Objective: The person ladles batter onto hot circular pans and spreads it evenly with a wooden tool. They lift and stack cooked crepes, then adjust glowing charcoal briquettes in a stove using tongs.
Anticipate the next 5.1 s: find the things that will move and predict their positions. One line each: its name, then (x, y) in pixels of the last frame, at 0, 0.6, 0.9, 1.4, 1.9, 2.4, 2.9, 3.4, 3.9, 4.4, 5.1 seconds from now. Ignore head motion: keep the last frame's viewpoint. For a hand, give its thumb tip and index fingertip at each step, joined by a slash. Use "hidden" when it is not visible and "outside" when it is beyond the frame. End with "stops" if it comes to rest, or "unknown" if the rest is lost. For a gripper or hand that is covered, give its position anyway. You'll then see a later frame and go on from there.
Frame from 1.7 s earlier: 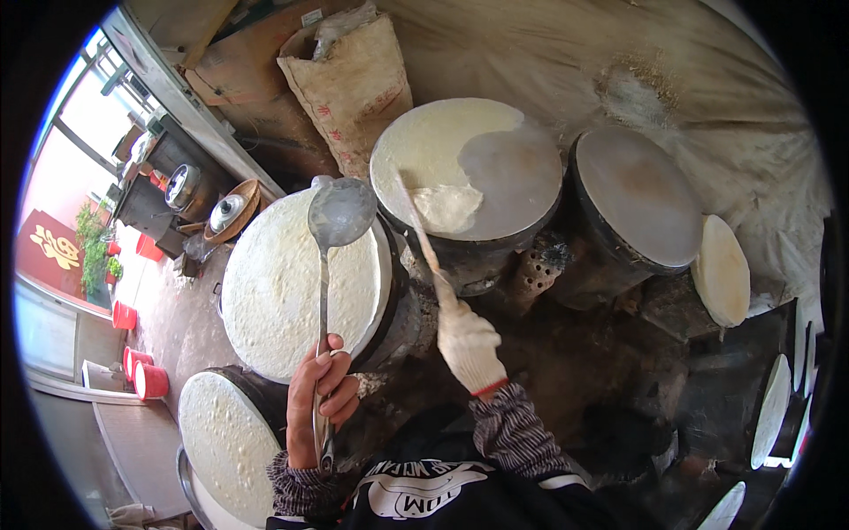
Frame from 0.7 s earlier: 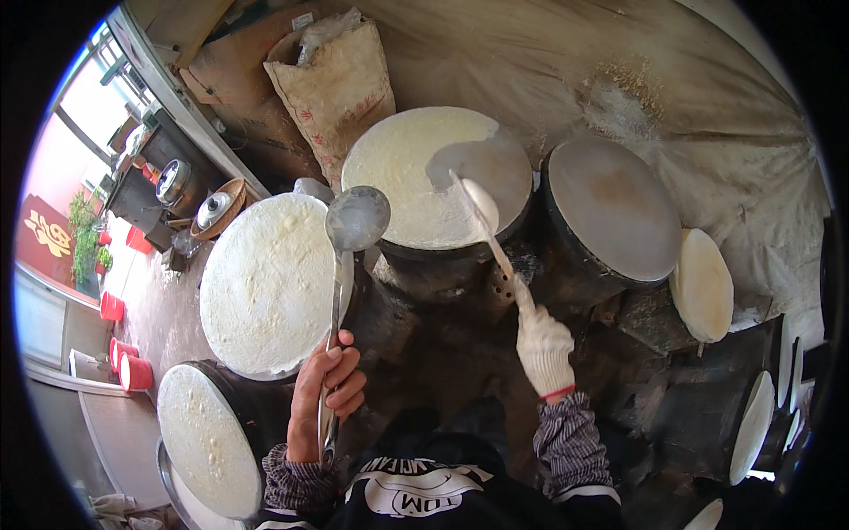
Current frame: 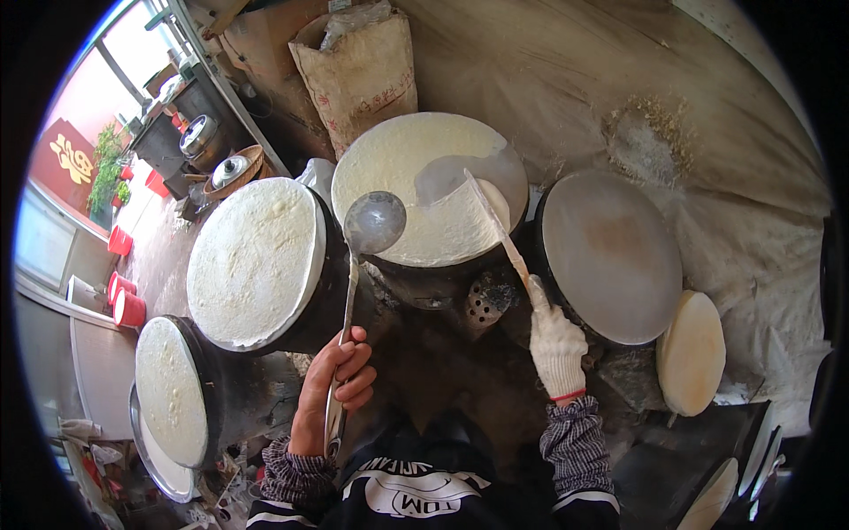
metal ladle: (353, 278) (365, 280) (356, 260) (348, 228) (366, 220) (390, 205) (378, 208) (373, 206) (367, 203) (364, 192) (371, 191)
long wooden batter spreader: (504, 236) (515, 238) (513, 224) (520, 185) (492, 179) (512, 201) (491, 188) (506, 187) (464, 210) (488, 209) (472, 222)
left hand: (349, 343)/(362, 335) (358, 345)/(375, 335) (344, 324)/(356, 318) (327, 287)/(339, 284) (346, 278)/(358, 275) (367, 258)/(381, 259) (354, 264)/(371, 263) unknown
right hand: (546, 318)/(542, 279) (556, 321)/(560, 285) (543, 301)/(542, 259) (527, 278)/(548, 248) (502, 225)/(511, 215) (508, 263)/(522, 244) (518, 240)/(519, 229) (524, 237)/(524, 227) (490, 273)/(495, 258) (513, 266)/(512, 255) (507, 283)/(503, 273)

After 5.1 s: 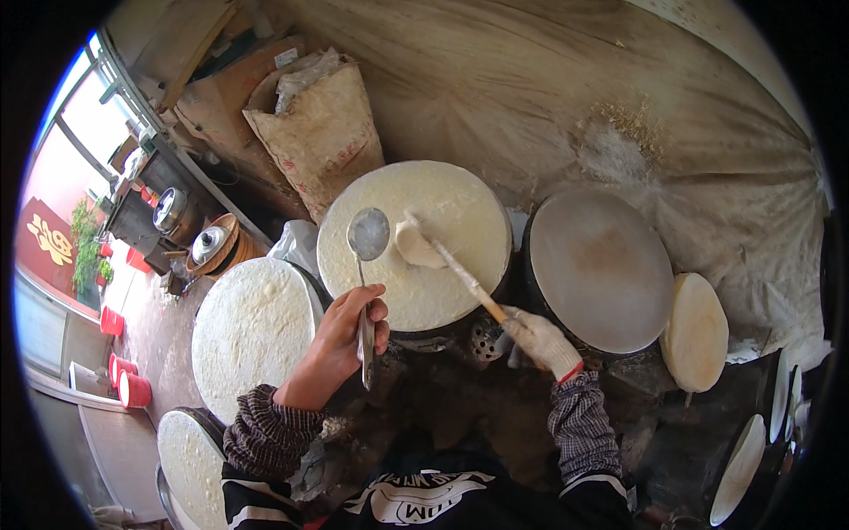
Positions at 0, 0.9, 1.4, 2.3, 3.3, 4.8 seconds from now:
metal ladle: (361, 274) (370, 286) (333, 274) (278, 307) outside hidden
long wooden batter spreader: (460, 272) (434, 230) (462, 262) (452, 330) (346, 371) hidden
left hand: (376, 286)/(383, 293) (347, 321)/(376, 311) (316, 312)/(349, 295) (259, 338)/(279, 326) outside outside
right hand: (505, 324)/(499, 313) (495, 323)/(498, 292) (516, 328)/(502, 301) (494, 401)/(488, 374) (376, 445)/(389, 408) outside

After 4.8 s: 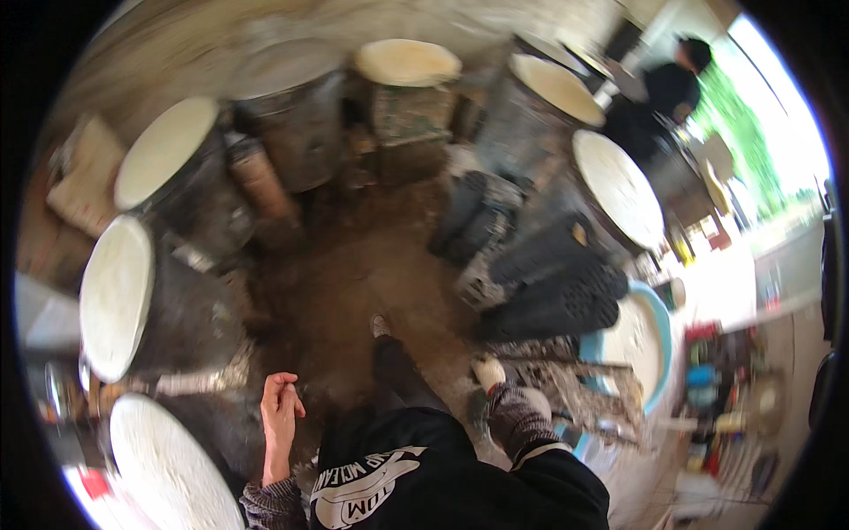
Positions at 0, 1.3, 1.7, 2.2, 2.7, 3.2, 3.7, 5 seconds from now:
long iron tongs: hidden (351, 160) (353, 163) (357, 170) (343, 169) (320, 139) (305, 121) (413, 259)
round gray griddle plate: (285, 69) (285, 69) (285, 69) (285, 69) (285, 69) (280, 73) (280, 76) (371, 180)
left hand: (287, 385)/(292, 380) (333, 302)/(315, 283) (326, 295)/(312, 279) (402, 190)/(403, 191) (378, 191)/(379, 193) (352, 162)/(352, 166) (320, 130)/(321, 135) (462, 299)/(459, 298)
right hand: (468, 365)/(468, 358) (358, 198)/(367, 178) (362, 199)/(369, 195) (426, 243)/(422, 214) (399, 237)/(397, 211) (374, 208)/(370, 189) (330, 172)/(337, 167) (484, 346)/(481, 320)

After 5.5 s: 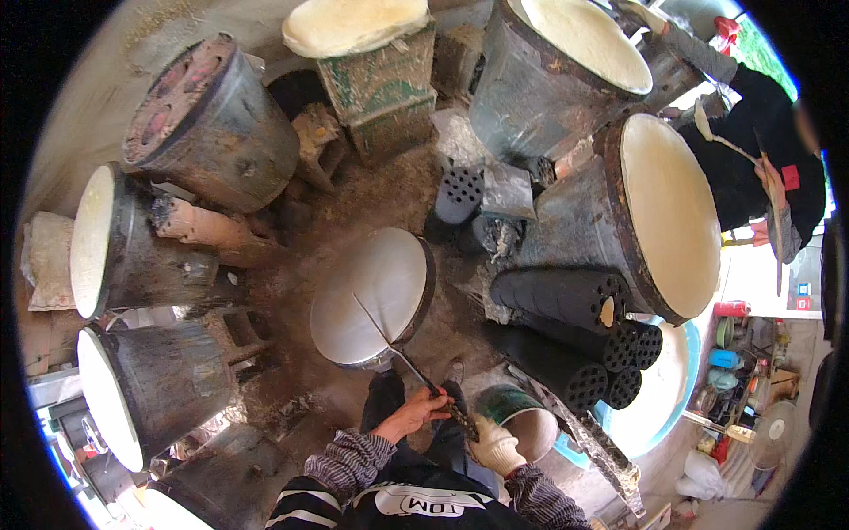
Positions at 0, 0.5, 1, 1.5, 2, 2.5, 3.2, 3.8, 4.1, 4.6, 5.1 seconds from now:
long iron tongs: (411, 367) (450, 348) (479, 334) (499, 356) (280, 119) (205, 28) (126, 41) (108, 39) hidden hidden (118, 32)
round gray griddle plate: (370, 297) (426, 293) (444, 293) stops
glowing honeycomb briquette: (157, 122) (157, 122) (157, 122) (157, 122) (157, 122) (157, 122) (157, 122) (136, 118) (126, 106) (135, 100) (136, 99)
left hand: (446, 394)/(445, 391) (471, 373)/(472, 370) (496, 365)/(498, 363) (523, 408)/(524, 404) (347, 210)/(350, 184) (237, 276)/(241, 275) (240, 297)/(252, 300) (245, 313)/(250, 310) (248, 310)/(254, 307) (266, 320)/(269, 315) (285, 322)/(291, 319)
right hand: (468, 438)/(473, 415) (496, 405)/(499, 392) (505, 402)/(519, 385) (514, 458)/(541, 433) (422, 221)/(425, 156) outside unknown

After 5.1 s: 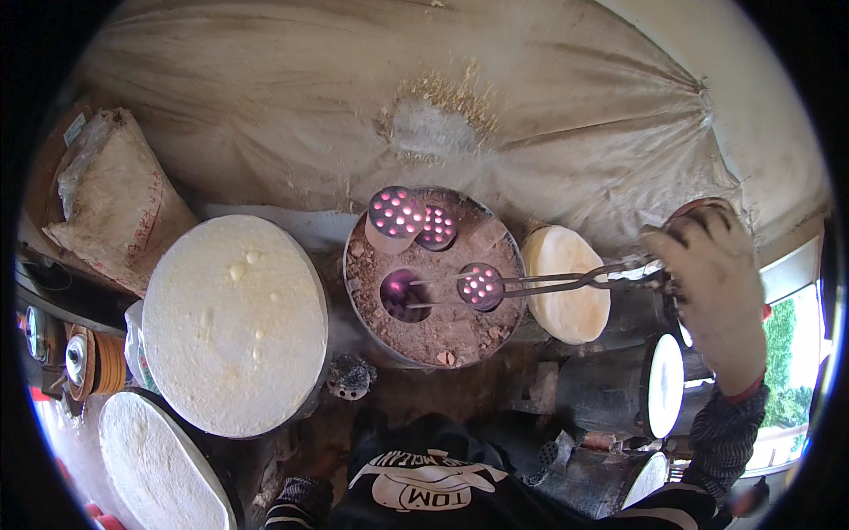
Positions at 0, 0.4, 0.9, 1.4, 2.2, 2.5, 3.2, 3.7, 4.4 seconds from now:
long iron tongs: (577, 280) (529, 266) (512, 261) (473, 256) (673, 383) outside outside outside (568, 413)
broken spent honeycomb briquette: (403, 293) (403, 293) (403, 293) (408, 296) (532, 314) (548, 460) outside hidden hidden
left hand: (340, 448)/(344, 446) (340, 453)/(344, 451) (365, 452)/(367, 453) (365, 456)/(367, 460) (383, 416)/(384, 412) (377, 442)/(377, 439) (382, 487)/(383, 481) (368, 490)/(366, 485) (333, 446)/(334, 444)
right hand: (680, 270)/(663, 234) (596, 246)/(584, 218) (560, 244)/(543, 212) (510, 209)/(505, 201) (727, 400)/(730, 375) outside outside outside (614, 477)/(639, 445)

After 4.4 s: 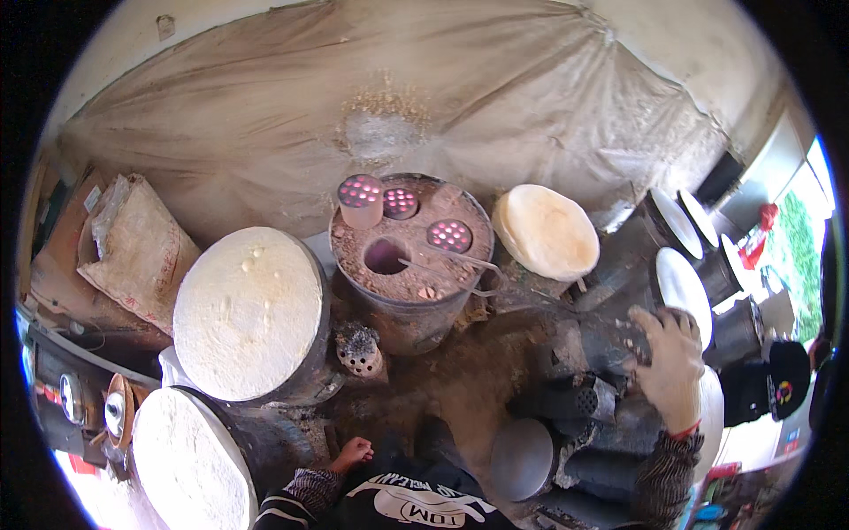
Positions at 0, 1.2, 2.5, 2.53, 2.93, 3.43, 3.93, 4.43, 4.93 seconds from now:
long iron tongs: (550, 306) (469, 202) (561, 237) (595, 262) outside outside outside (570, 351) (488, 196)
spent orange honeycomb briquette: hidden (391, 223) (419, 203) (445, 214) (562, 450) outside hidden hidden hidden
left hand: (370, 445)/(371, 444) (369, 456)/(371, 457) (382, 408)/(383, 407) (391, 412)/(392, 411) (396, 429)/(397, 428) (414, 466)/(414, 463) (379, 470)/(378, 468) (356, 450)/(357, 445) (375, 455)/(378, 455)
right hand: (634, 367)/(642, 317) (521, 185)/(497, 160) (696, 262)/(682, 213) (723, 310)/(716, 255) outside outside outside (639, 445)/(657, 402) (566, 185)/(538, 154)

